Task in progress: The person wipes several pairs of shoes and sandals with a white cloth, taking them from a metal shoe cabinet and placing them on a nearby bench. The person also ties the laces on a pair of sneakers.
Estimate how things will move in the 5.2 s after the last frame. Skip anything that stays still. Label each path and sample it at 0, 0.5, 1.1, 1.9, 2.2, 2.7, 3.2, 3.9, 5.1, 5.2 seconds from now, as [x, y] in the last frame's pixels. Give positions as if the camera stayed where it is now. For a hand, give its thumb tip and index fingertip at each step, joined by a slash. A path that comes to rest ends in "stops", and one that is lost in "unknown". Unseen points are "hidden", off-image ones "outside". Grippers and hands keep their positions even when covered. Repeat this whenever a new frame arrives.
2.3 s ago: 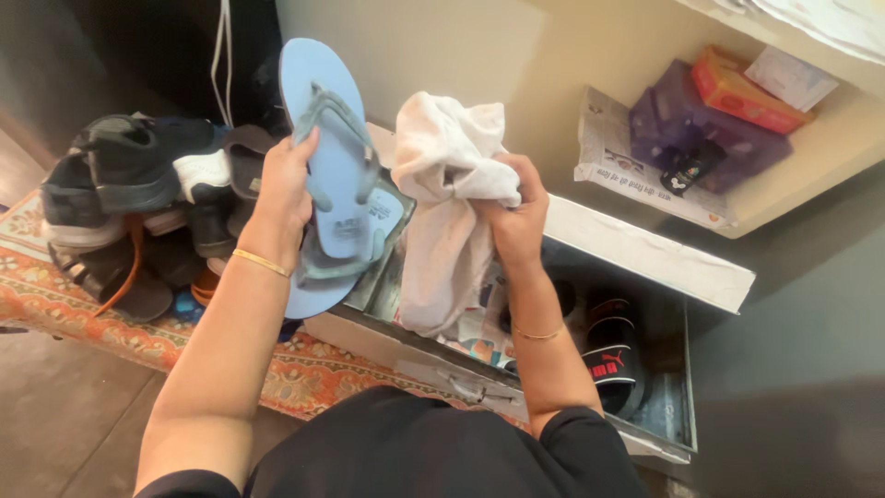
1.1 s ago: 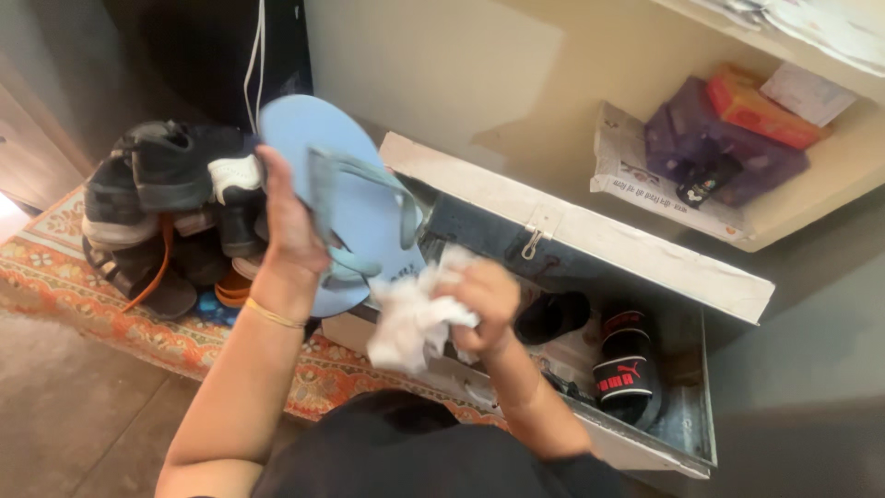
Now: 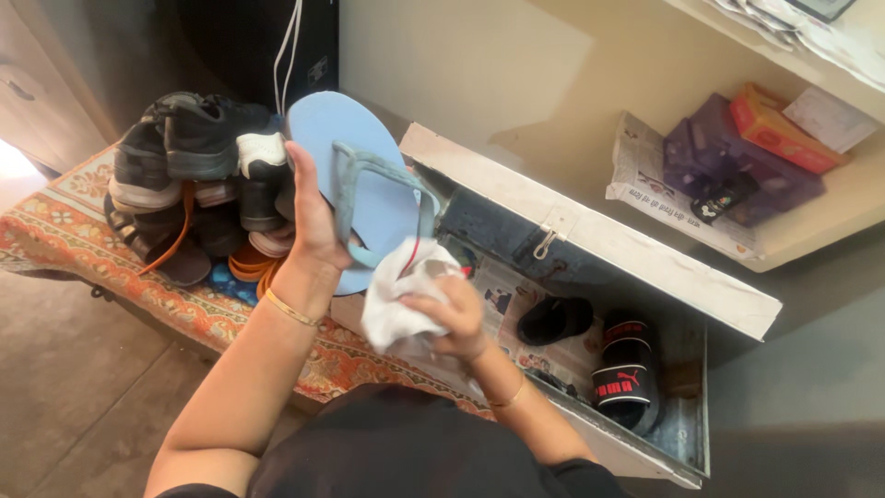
white cloth with red patch: [404, 293] [392, 305] [382, 283] [446, 281] [436, 215] [436, 237] [400, 220] [412, 255] [433, 260] [426, 234]
light blue flip-flop: [366, 187] [313, 199] [317, 157] [267, 126] stops
light blue flip-flop: [355, 274] [355, 274] [355, 274] [355, 274] [355, 274] [373, 238] [364, 255] [373, 189] [354, 226] [381, 247]
left hand: [282, 147]/[382, 141] [238, 171]/[320, 144] [320, 210]/[370, 198] [263, 138]/[249, 149] [364, 248]/[327, 202] [369, 294]/[334, 235] [369, 307]/[333, 244] [384, 222]/[346, 138] [286, 170]/[376, 156] [317, 178]/[402, 179]
right hand: [406, 319]/[404, 295] [392, 326]/[378, 298] [356, 316]/[370, 282] [454, 285]/[469, 254] [437, 215]/[455, 186] [448, 217]/[444, 198] [412, 240]/[407, 211] [399, 251]/[404, 219] [423, 277]/[408, 263] [373, 265]/[379, 229]

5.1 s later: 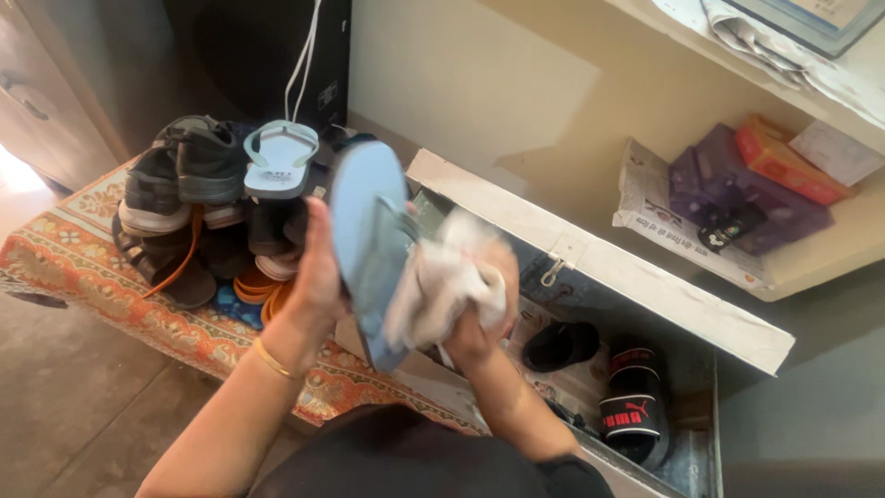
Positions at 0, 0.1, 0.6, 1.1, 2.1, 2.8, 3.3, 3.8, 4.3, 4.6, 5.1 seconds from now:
white cloth with red patch: [445, 284] [438, 258] [415, 296] [387, 326] [382, 357] [394, 329] [423, 294] [473, 308] [625, 411] [650, 440] [644, 431]
light blue flip-flop: [373, 252] [397, 272] [337, 247] [327, 254] [333, 299] [278, 144] [283, 171] [245, 168] stops
black slide sandal: [560, 346] [560, 346] [560, 346] [560, 346] [560, 346] [560, 346] [560, 346] [560, 346] [560, 346] [578, 341] [562, 343]
left hand: [307, 196]/[391, 182] [335, 204]/[415, 204] [261, 202]/[338, 180] [261, 226]/[330, 210] [303, 293]/[357, 293] [261, 104]/[286, 115] [243, 127]/[235, 132] [433, 336]/[449, 277] [600, 421]/[616, 395] [567, 372]/[557, 330] [532, 363]/[542, 322]
right hand: [435, 300]/[421, 286] [386, 287]/[392, 253] [423, 319]/[421, 323] [372, 368]/[348, 346] [364, 392]/[355, 378] [355, 350]/[356, 331] [383, 336]/[395, 284] [489, 311]/[503, 292] [594, 418]/[652, 406] [620, 443]/[658, 434] [615, 435]/[650, 430]

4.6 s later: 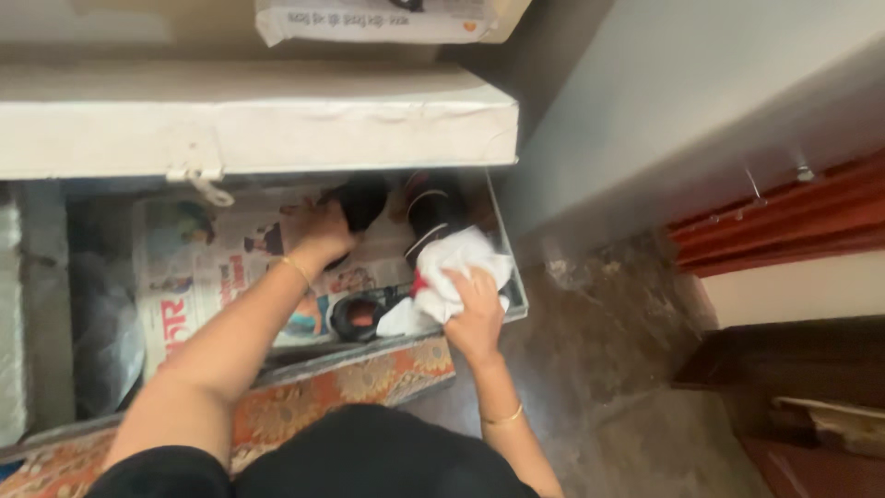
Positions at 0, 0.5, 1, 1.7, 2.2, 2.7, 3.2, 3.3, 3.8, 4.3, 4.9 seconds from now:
white cloth with red patch: [454, 274] [446, 267] [398, 249] [70, 450] [10, 274] outside [26, 288] outside outside outside outside
black slide sandal: [355, 205] [357, 204] [230, 256] [6, 352] outside [11, 404] [9, 389] outside outside outside outside
left hand: [367, 242]/[333, 202] [343, 245]/[325, 196] [184, 264]/[189, 268] outside outside outside outside outside outside outside/[45, 389] outside
right hand: [430, 295]/[456, 265] [422, 291]/[450, 264] [417, 249]/[430, 205] outside [69, 295]/outside [33, 315]/outside [30, 267]/outside [25, 320]/outside outside outside outside

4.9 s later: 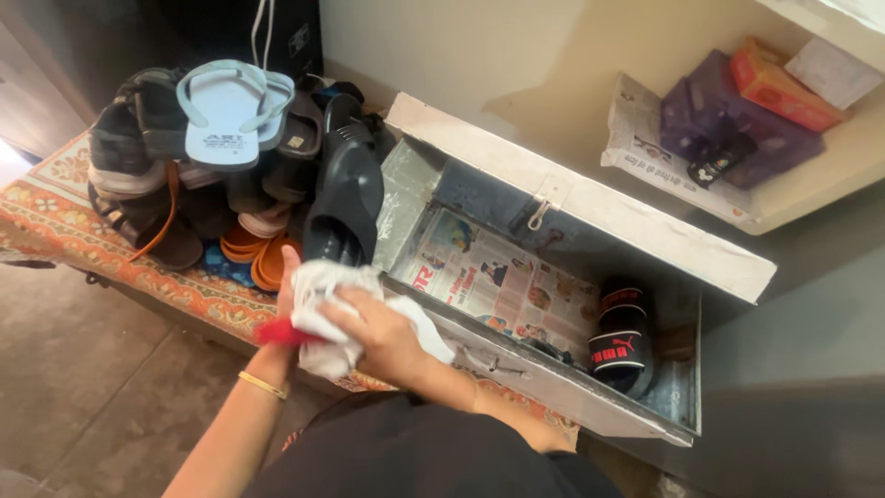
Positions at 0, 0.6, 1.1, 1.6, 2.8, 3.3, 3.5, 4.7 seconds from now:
white cloth with red patch: [339, 315] [350, 306] [434, 236] [371, 315] [663, 484] outside [699, 463] [468, 325]
black slide sandal: [346, 214] [347, 184] [396, 297] [329, 119] hidden hidden hidden [344, 142]
black Puma slide with red logo: [624, 302] [624, 302] [624, 302] [624, 302] [624, 302] [570, 306] [535, 263] [421, 209]
black Puma slide with red logo: [619, 356] [619, 356] [619, 356] [619, 356] [619, 356] [593, 362] [599, 295] [417, 334]
left hand: [288, 253]/[354, 271] [290, 241]/[323, 268] [377, 278]/[391, 291] [325, 125]/[342, 148] [578, 361]/[563, 340] [586, 342]/[572, 336] [549, 248]/[551, 258] [401, 196]/[424, 194]
right hand: [342, 340]/[326, 304] [343, 338]/[335, 303] [435, 264]/[432, 220] [380, 324]/[373, 297] outside outside [736, 483]/[747, 476] [454, 318]/[445, 273]

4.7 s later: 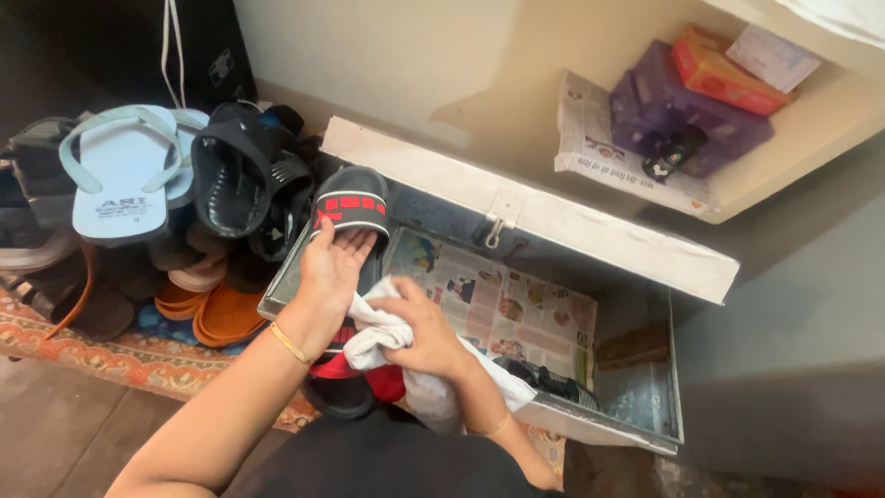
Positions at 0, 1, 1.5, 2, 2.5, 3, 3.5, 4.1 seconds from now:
white cloth with red patch: [401, 353] [475, 322] [343, 256] [322, 332] [352, 349] [396, 259] [377, 224] [402, 283]
black Puma slide with red logo: [348, 228] [318, 294] [302, 333] [303, 303] [311, 295] [318, 302] [316, 311] [311, 315]
black Puma slide with red logo: [339, 376] [341, 340] stops
left hand: [324, 217]/[351, 211] [304, 245]/[327, 242] [332, 379]/[260, 320] [320, 368]/[235, 323] [319, 373]/[253, 322] [323, 371]/[288, 325] [329, 375]/[291, 329] [328, 386]/[282, 319]
right hand: [385, 347]/[369, 300] [476, 277]/[491, 248] [331, 306]/[294, 272] [302, 326]/[299, 269] [359, 350]/[345, 308] [403, 243]/[395, 220] [375, 246]/[351, 226] [415, 261]/[411, 222]

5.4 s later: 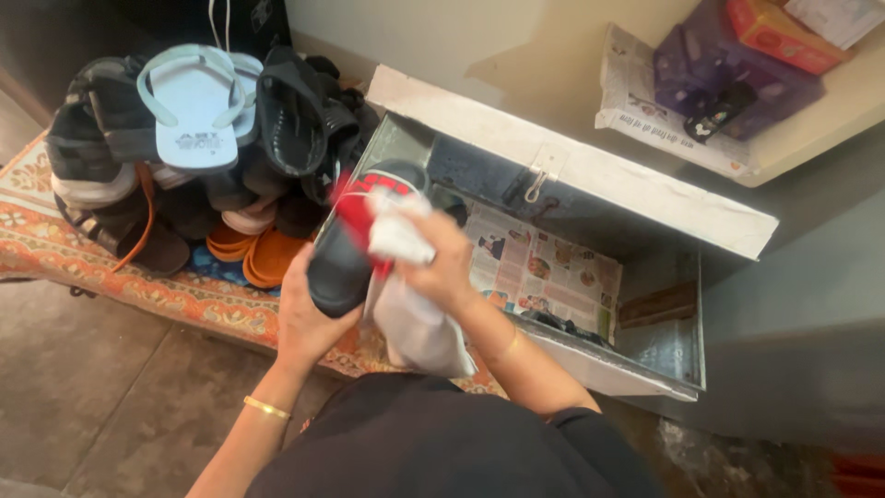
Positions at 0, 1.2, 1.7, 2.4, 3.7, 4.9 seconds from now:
white cloth with red patch: [404, 263] [370, 309] [473, 273] [503, 296] [481, 263] [448, 337]
black Puma slide with red logo: [359, 238] [351, 158] [230, 95] hidden [223, 101] [223, 101]
black Puma slide with red logo: [452, 210] [452, 210] [452, 210] [447, 243] [510, 237] [417, 199]
left hand: [360, 305]/[299, 246] [330, 254]/[287, 203] [289, 155]/[224, 96] [428, 281]/[407, 248] [408, 184]/[434, 184] [321, 158]/[402, 151]
right hand: [395, 255]/[388, 216] [394, 311]/[358, 281] [497, 263]/[494, 220] [513, 298]/[516, 264] [450, 267]/[483, 218] [442, 338]/[428, 304]

